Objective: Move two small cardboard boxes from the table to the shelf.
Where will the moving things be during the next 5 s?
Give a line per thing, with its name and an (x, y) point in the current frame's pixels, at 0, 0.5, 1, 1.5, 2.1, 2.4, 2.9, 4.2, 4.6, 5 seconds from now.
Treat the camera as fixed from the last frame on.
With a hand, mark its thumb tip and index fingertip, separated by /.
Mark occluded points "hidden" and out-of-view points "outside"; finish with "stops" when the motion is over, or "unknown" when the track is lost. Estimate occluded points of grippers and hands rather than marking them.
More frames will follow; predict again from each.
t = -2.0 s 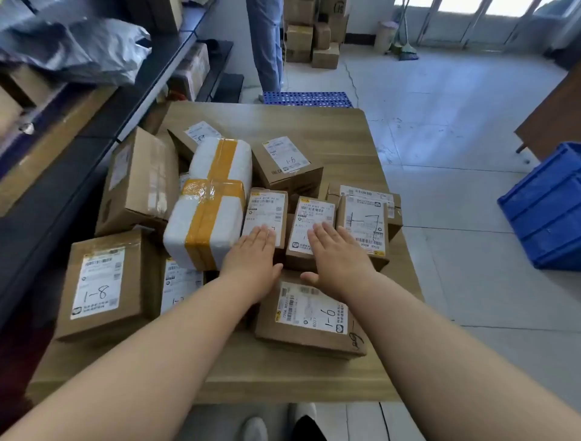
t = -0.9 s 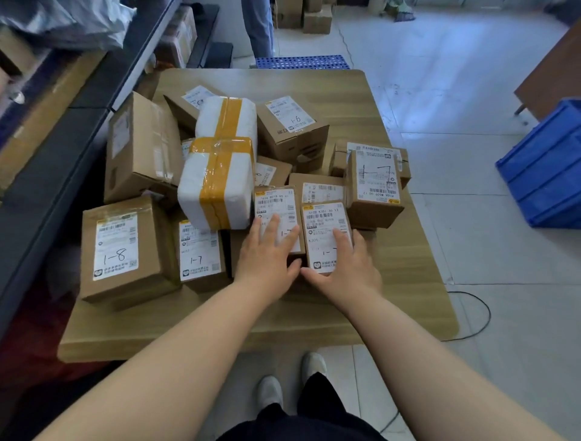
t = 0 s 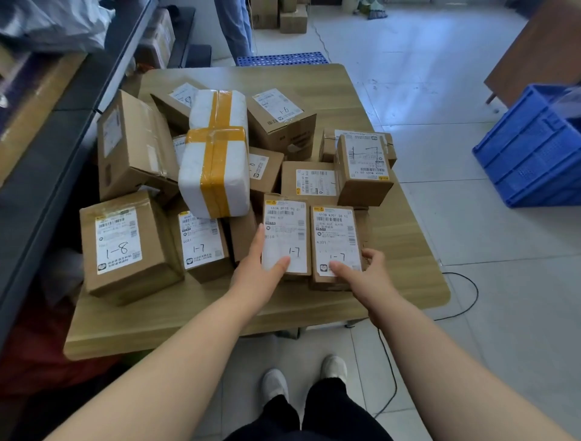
small cardboard box marked 1-7: (286, 236) (283, 245) outside hidden hidden hidden hidden hidden hidden hidden
small cardboard box marked 1-7: (335, 245) (336, 239) (157, 356) outside hidden hidden hidden hidden hidden hidden
left hand: (286, 254)/(261, 220) (290, 262)/(259, 231) outside unknown
right hand: (330, 265)/(358, 249) (342, 259)/(346, 243) (174, 379)/(181, 323) outside unknown

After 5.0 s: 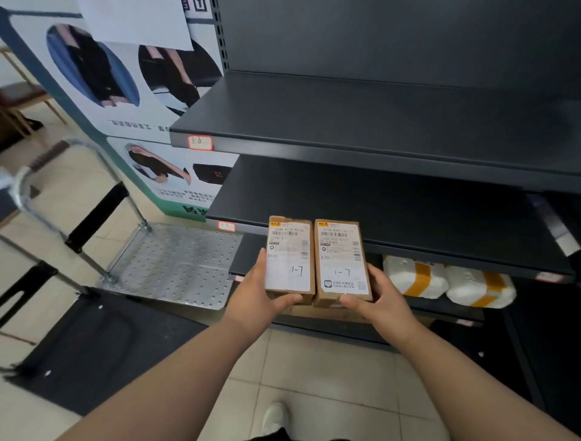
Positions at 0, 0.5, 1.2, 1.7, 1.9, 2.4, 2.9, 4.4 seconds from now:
small cardboard box marked 1-7: (290, 257) (271, 256) (232, 202) (237, 193) (241, 194) (240, 191) (238, 186) hidden
small cardboard box marked 1-7: (341, 261) (319, 258) (273, 205) (271, 197) (274, 198) (270, 195) (270, 192) hidden
left hand: (299, 295)/(272, 244) (278, 291)/(248, 242) (232, 225)/(225, 194) (236, 208)/(228, 186) (240, 209)/(227, 187) (241, 204)/(246, 182) (242, 200)/(247, 177) outside
right hand: (339, 300)/(356, 261) (316, 293)/(334, 257) (264, 223)/(290, 210) (266, 204)/(288, 196) (271, 205)/(290, 197) (267, 212)/(267, 187) (271, 205)/(272, 180) outside

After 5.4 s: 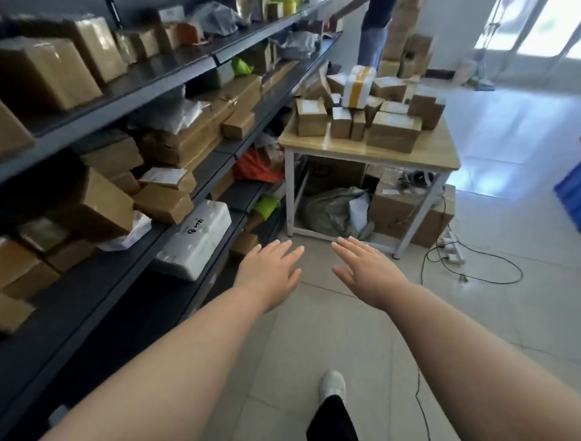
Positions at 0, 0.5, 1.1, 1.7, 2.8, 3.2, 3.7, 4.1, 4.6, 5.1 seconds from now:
small cardboard box marked 1-7: (359, 125) (359, 125) (359, 125) (359, 125) (359, 125) (355, 126) (356, 113) (347, 121) (347, 122) (356, 123)
left hand: (301, 264)/(303, 238) (365, 169)/(367, 154) (363, 125)/(367, 117) (356, 118)/(356, 111) (334, 128)/(338, 125) (335, 122)/(341, 114) (342, 109)/(340, 112) (345, 107)/(333, 110) (343, 103)/(337, 108) (342, 119)/(339, 120)
right hand: (332, 263)/(331, 237) (394, 171)/(393, 157) (383, 121)/(385, 114) (374, 110)/(372, 105) (355, 127)/(357, 124) (350, 126)/(356, 113) (354, 113)/(360, 100) (349, 122)/(349, 110) (356, 109)/(353, 119) (364, 114)/(361, 121)

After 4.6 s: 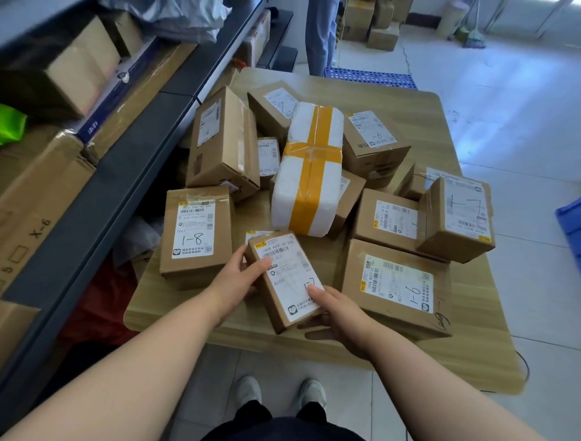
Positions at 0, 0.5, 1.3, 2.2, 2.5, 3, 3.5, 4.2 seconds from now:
small cardboard box marked 1-7: (257, 236) (261, 265) (263, 289) (260, 297) (241, 285) (249, 325) outside hidden
small cardboard box marked 1-7: (287, 279) (307, 289) (313, 299) (312, 315) (298, 294) (308, 294) outside hidden
left hand: (272, 257)/(261, 244) (271, 293)/(269, 269) (259, 302)/(249, 295) (246, 319)/(239, 287) (225, 302)/(225, 275) (253, 374)/(232, 338) outside unknown
right hand: (305, 286)/(299, 291) (325, 306)/(319, 305) (318, 318)/(342, 293) (315, 339)/(325, 322) (302, 323)/(314, 303) (331, 323)/(334, 298) outside unknown

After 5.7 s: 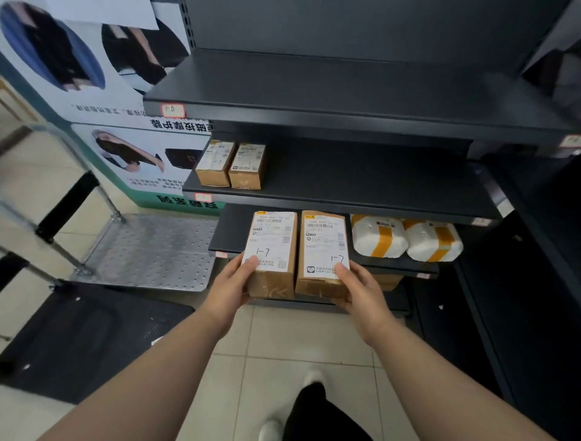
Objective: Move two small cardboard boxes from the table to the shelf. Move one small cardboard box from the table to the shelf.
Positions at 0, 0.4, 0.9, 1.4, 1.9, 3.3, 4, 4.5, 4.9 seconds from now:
small cardboard box marked 1-7: (271, 251) (289, 189) (296, 166) (297, 156) (295, 159) (289, 152) hidden hidden hidden
small cardboard box marked 1-7: (323, 253) (329, 188) (331, 174) (328, 167) (327, 169) (319, 155) hidden hidden hidden
left hand: (255, 257)/(259, 252) (280, 193)/(275, 195) (285, 161)/(283, 172) (308, 176)/(310, 150) (307, 176)/(312, 152) (320, 211)/(335, 188) outside unknown
right hand: (334, 265)/(338, 259) (339, 198)/(343, 196) (338, 169)/(344, 185) (322, 187)/(333, 159) (322, 189)/(326, 162) (341, 215)/(361, 194) outside unknown

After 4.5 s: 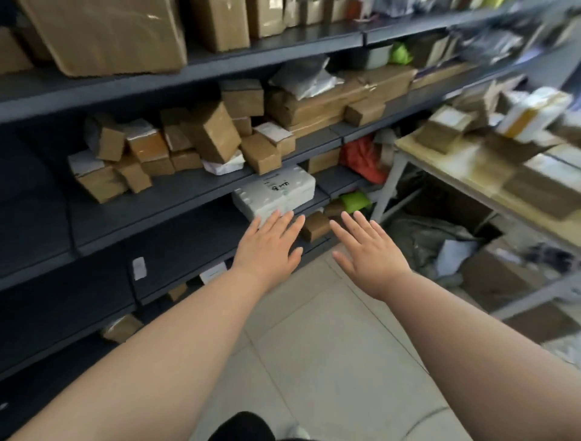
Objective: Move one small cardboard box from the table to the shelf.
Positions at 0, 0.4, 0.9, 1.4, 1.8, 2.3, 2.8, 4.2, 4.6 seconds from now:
small cardboard box with large 1-7 mark: hidden outside outside outside outside outside outside (557, 150) (558, 152)
left hand: (302, 241)/(302, 207) (383, 206)/(392, 181) (441, 174)/(456, 161) (517, 152)/(527, 141) (545, 153)/(552, 144) (562, 142)/(573, 133) outside (559, 138)/(553, 133) (567, 138)/(556, 132)
right hand: (331, 248)/(331, 216) (405, 214)/(413, 189) (476, 191)/(489, 179) (557, 165)/(560, 158) (580, 170)/outside outside outside outside outside

